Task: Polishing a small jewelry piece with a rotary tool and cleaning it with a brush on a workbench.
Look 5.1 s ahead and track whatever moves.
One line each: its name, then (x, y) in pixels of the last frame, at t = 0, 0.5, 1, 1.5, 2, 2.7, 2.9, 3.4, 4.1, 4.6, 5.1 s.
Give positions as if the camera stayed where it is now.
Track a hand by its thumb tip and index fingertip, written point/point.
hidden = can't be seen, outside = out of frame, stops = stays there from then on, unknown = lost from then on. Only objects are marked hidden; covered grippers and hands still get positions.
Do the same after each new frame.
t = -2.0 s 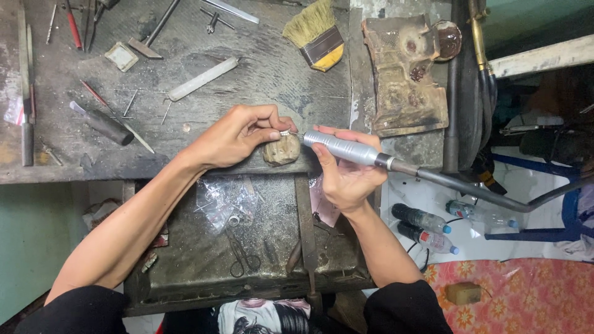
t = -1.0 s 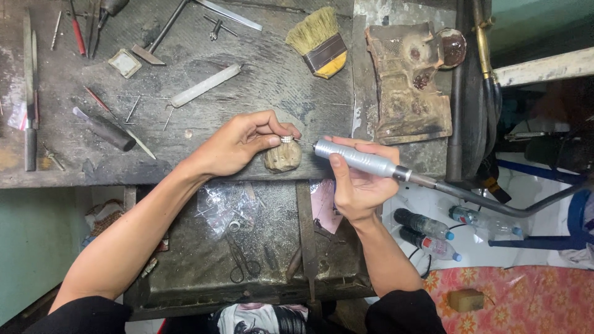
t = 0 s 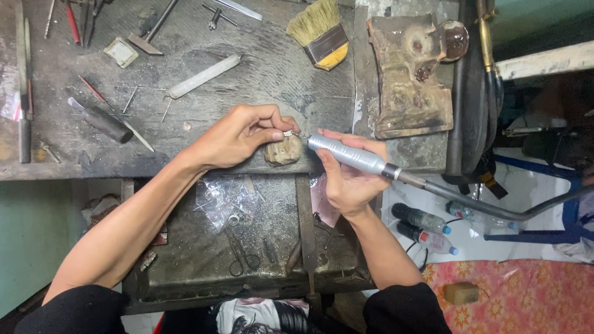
silver rotary tool handpiece: (348, 154) (347, 156) (349, 152) (351, 148) (375, 148) (429, 75) (425, 71) stops
small silver ring: (287, 134) (287, 134) (287, 133) (287, 133) (287, 133) (285, 132) (283, 126) (273, 118) (260, 102) (265, 107) (260, 130)
yellow-handled bristle brush: (318, 35) (318, 35) (318, 35) (318, 35) (318, 35) (318, 35) (318, 35) (317, 30) (327, 132) (342, 145) (311, 198)
left hand: (283, 135)/(288, 137) (285, 135)/(288, 135) (286, 135)/(289, 135) (284, 135)/(288, 136) (280, 134)/(290, 132) (278, 135)/(287, 131) (275, 126)/(285, 122) (265, 112)/(280, 109) (260, 109)/(258, 81) (267, 113)/(266, 89) (261, 138)/(259, 111)
right hand: (318, 148)/(344, 144) (314, 148)/(343, 145) (317, 146)/(342, 137) (315, 141)/(339, 134) (348, 138)/(381, 134) (457, 84)/(450, 80) (451, 95)/(471, 95) (310, 58)/(331, 16) (354, 134)/(314, 140) (360, 159)/(340, 144) (333, 210)/(318, 195)

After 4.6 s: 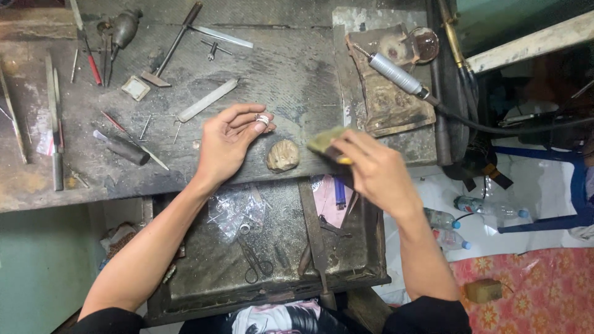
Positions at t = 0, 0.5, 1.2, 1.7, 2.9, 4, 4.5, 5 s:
small silver ring: (263, 120) (260, 140) (259, 182) (260, 174) (295, 155) (293, 156) (287, 158) (282, 137)
yellow-handled bristle brush: (334, 146) (312, 195) (296, 183) (298, 182) (313, 140) (310, 141) (315, 140) (306, 79)
left hand: (265, 125)/(262, 105) (262, 147)/(258, 123) (250, 188)/(256, 174) (260, 180)/(258, 171) (291, 160)/(294, 145) (288, 160)/(292, 147) (286, 162)/(283, 148) (283, 146)/(275, 140)
right hand: (353, 156)/(333, 145) (333, 205)/(318, 192) (315, 193)/(320, 181) (315, 193)/(316, 184) (300, 162)/(303, 152) (298, 159)/(301, 152) (310, 151)/(312, 144) (310, 95)/(336, 56)

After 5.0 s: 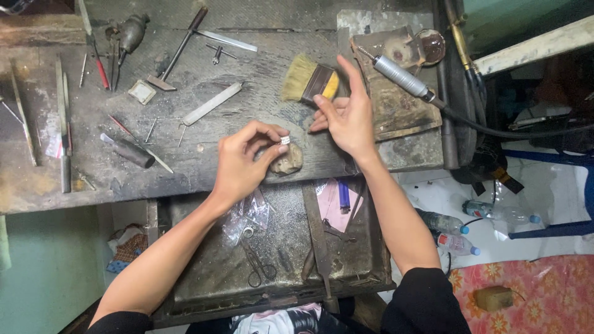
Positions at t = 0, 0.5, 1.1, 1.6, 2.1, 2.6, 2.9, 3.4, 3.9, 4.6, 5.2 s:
silver rotary tool handpiece: (401, 77) (402, 75) (396, 127) (360, 143) (353, 147) (352, 148) (349, 148) (349, 146) (349, 147) (352, 143) (358, 150)
left hand: (287, 148)/(278, 143) (291, 150)/(289, 144) (286, 143)/(295, 137) (286, 145)/(292, 138) (286, 143)/(292, 140) (287, 143)/(291, 142) (286, 143)/(290, 142) (288, 141)/(292, 145) (289, 141)/(292, 145) (288, 141)/(292, 146) (288, 141)/(293, 142)
right hand: (314, 98)/(340, 58) (401, 86)/(417, 70) (388, 124)/(425, 120) (353, 148)/(376, 140) (350, 151)/(377, 145) (347, 153)/(374, 148) (342, 151)/(372, 146) (334, 150)/(356, 141) (333, 148)/(355, 141) (336, 145)/(358, 134) (344, 151)/(365, 143)

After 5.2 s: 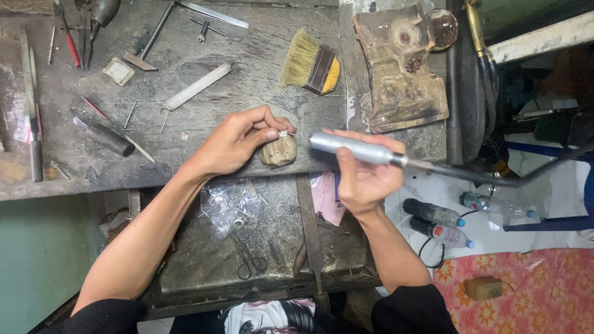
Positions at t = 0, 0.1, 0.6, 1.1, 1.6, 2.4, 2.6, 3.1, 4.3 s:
silver rotary tool handpiece: (353, 148) (364, 152) (370, 138) (367, 136) (365, 136) (353, 144) (354, 144) (349, 149) (349, 147)
small silver ring: (282, 134) (283, 132) (282, 132) (271, 120) (272, 122) (285, 133) stops
left hand: (278, 132)/(284, 132) (278, 131)/(286, 131) (277, 131)/(288, 126) (266, 114)/(275, 111) (266, 115)/(276, 114) (277, 135)/(287, 130) (276, 135)/(285, 131) stops
right hand: (338, 146)/(362, 137) (351, 149)/(375, 141) (370, 136)/(387, 130) (368, 133)/(384, 128) (365, 134)/(382, 128) (348, 140)/(368, 135) (348, 139)/(368, 134) (335, 142)/(357, 140) (328, 143)/(352, 137)

